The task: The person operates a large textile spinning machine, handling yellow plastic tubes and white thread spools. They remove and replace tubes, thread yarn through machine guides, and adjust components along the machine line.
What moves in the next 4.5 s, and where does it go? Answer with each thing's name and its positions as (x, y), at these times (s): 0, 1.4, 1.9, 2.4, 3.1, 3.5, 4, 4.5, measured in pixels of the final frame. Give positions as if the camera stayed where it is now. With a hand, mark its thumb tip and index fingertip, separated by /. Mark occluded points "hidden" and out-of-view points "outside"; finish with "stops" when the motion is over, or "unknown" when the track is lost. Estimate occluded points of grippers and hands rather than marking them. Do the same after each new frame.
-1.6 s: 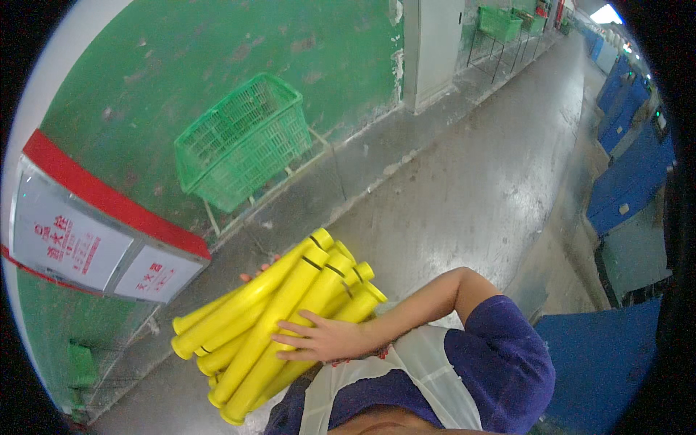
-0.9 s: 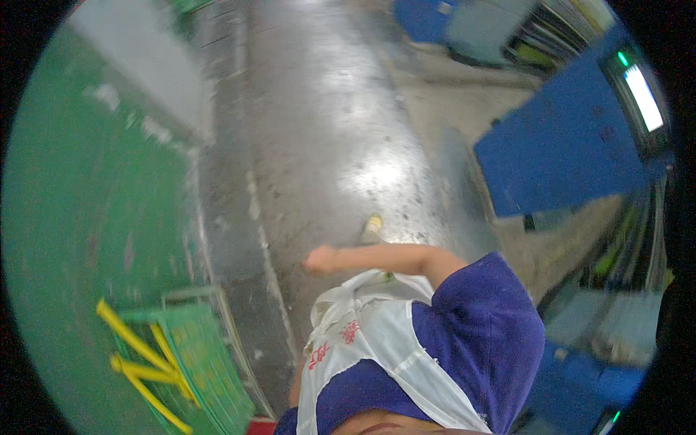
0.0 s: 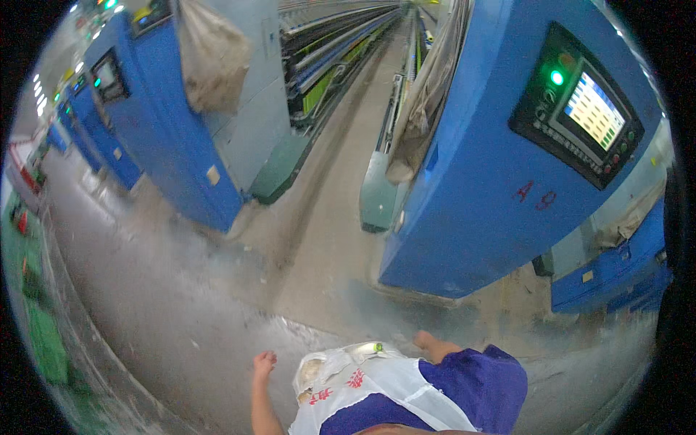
yellow plastic bobbin tube: hidden (399, 8) (399, 8) (406, 27) (380, 20) (379, 20) (378, 19) (390, 19)
left hand: (269, 354)/(273, 357) (364, 38)/(362, 40) (394, 24)/(394, 26) (401, 16)/(403, 18) (383, 13)/(385, 14) (383, 16)/(383, 17) (377, 21)/(378, 22) (376, 22)/(377, 23)
right hand: (409, 342)/(410, 338) (361, 34)/(361, 35) (374, 32)/(375, 33) (384, 32)/(383, 33) (383, 14)/(384, 13) (379, 18)/(380, 18) (377, 20)/(377, 20) (383, 16)/(384, 17)

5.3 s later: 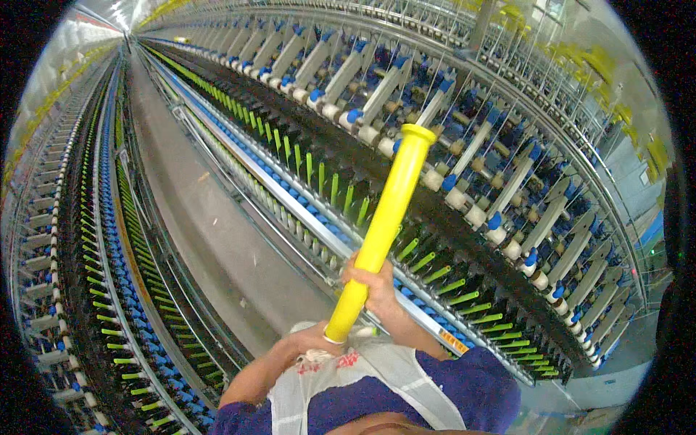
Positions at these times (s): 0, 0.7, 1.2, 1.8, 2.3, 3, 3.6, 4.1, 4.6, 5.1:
yellow plastic bobbin tube: (381, 231) (358, 165) (348, 149) (538, 171) (496, 171) (563, 97) stops
wad of white roving fibre: (316, 353) (253, 245) (247, 221) (250, 225) hidden hidden hidden hidden hidden hidden
left hand: (340, 349)/(347, 338) (280, 254)/(288, 252) (272, 229)/(281, 234) (250, 229)/(261, 225) (276, 240)/(279, 241) (306, 233)/(305, 234) (365, 164)/(364, 163) (370, 163)/(363, 176) (318, 219)/(320, 223) (308, 225)/(305, 228)
right hand: (352, 269)/(356, 257) (322, 184)/(336, 181) (312, 170)/(329, 168) (463, 126)/(486, 131) (481, 198)/(496, 182) (301, 243)/(303, 245) (323, 245)/(330, 251) (322, 258)/(337, 256) (376, 156)/(384, 155) (385, 147)/(393, 157)

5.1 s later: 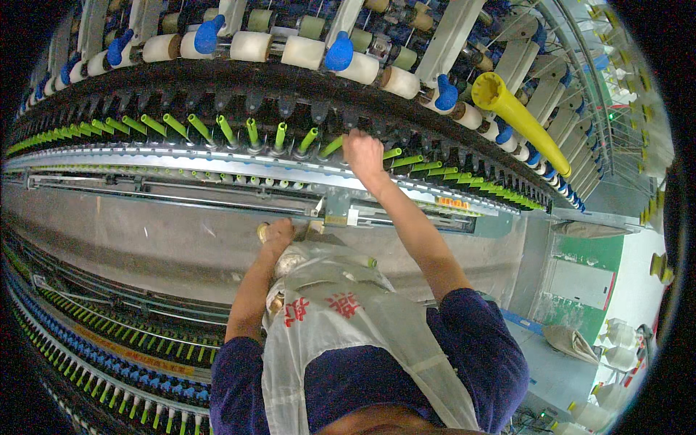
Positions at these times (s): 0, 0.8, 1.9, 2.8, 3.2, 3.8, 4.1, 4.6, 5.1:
small white yarn spool on green tube: hidden hidden (421, 179) (410, 306) (412, 310) (421, 312) (426, 305) (484, 284) (492, 264)
left hand: (291, 228)/(287, 229) (327, 203)/(318, 201) (371, 110)/(416, 152) (313, 187)/(316, 195) (339, 157)/(344, 163) (327, 151)/(331, 150) (345, 140)/(351, 139) (363, 148)/(359, 135) (350, 155)/(347, 138)
right hand: (343, 135)/(356, 143) (360, 184)/(356, 178) (465, 181)/(457, 193) (343, 154)/(345, 136) (351, 152)/(350, 147) (361, 155)/(362, 157) (368, 154)/(371, 157) (439, 184)/(440, 188) (386, 151)/(395, 144)

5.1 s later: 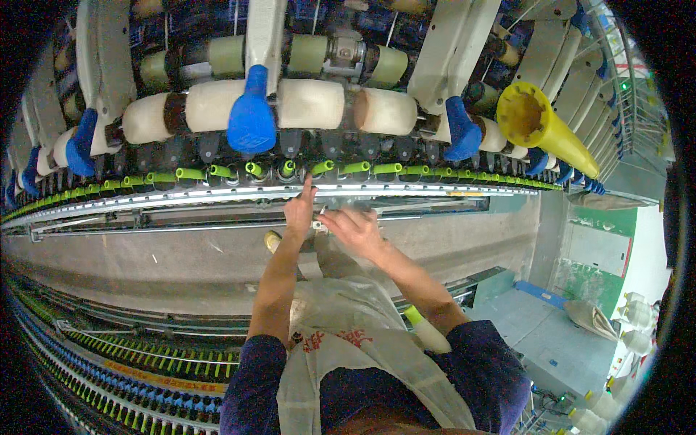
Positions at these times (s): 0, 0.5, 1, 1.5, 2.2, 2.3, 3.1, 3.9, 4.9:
small white yarn spool on green tube: (427, 331) (411, 338) (406, 396) (442, 352) (276, 293) (262, 296) hidden hidden hidden
left hand: (314, 190)/(308, 174) (348, 248)/(367, 250) (350, 164)/(362, 156) (372, 239)/(371, 237) (268, 304)/(271, 281) (255, 296)/(257, 277) (27, 245)/(29, 242) unknown
right hand: (322, 220)/(328, 215) (323, 183)/(338, 192) (339, 192)/(319, 191) (376, 108)/(374, 111) (311, 298)/(298, 274) (291, 299)/(281, 280) (20, 265)/(17, 255) unknown

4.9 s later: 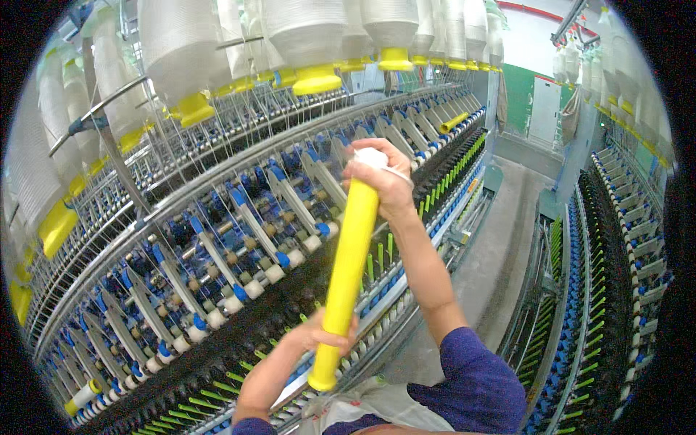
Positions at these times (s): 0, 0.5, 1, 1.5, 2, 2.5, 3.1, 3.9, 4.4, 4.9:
yellow plastic bobbin tube: (347, 272) (291, 218) (294, 233) stops
full white roving spool with yellow base: (27, 169) (27, 169) (27, 169) (27, 169) hidden (83, 114) (107, 58) (89, 73) (112, 166) (112, 166)
left hand: (344, 321)/(340, 303) (296, 231)/(280, 214) (238, 321)/(241, 312) (159, 368)/(154, 358) (231, 416)/(239, 421) (248, 401)/(251, 404) (110, 253)/(106, 235) (62, 78)/(55, 76) (129, 110)/(129, 88) (173, 200)/(170, 197)
right hand: (360, 162)/(364, 144) (371, 248)/(375, 251) (246, 271)/(255, 275) (167, 378)/(156, 364) unknown

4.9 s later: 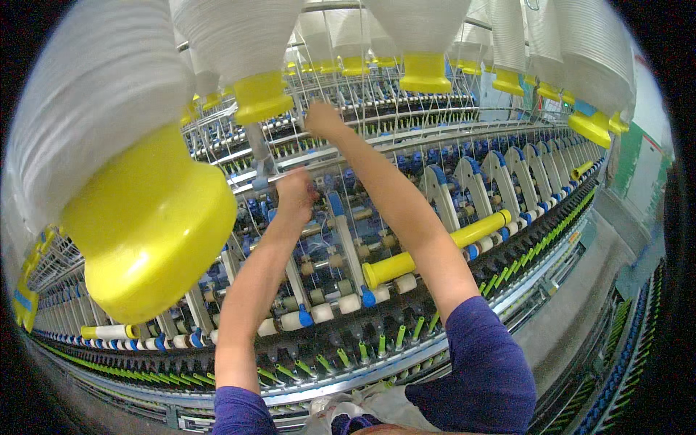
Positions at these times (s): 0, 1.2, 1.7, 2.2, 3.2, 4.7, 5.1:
yellow tube partly wound with white roving: (109, 332) (109, 332) (109, 332) (109, 332) (109, 332) (96, 416) (97, 424)
left hand: (306, 165)/(301, 160) (327, 232)/(324, 238) (322, 246)/(324, 247) (191, 334)/(190, 329) outside (85, 396)/(94, 393) (92, 407)/(101, 407)
right hand: (304, 120)/(308, 118) (223, 129)/(238, 115) (259, 140)/(272, 123) (329, 373)/(339, 363) outside (119, 416)/(117, 414) (110, 426)/(105, 422)

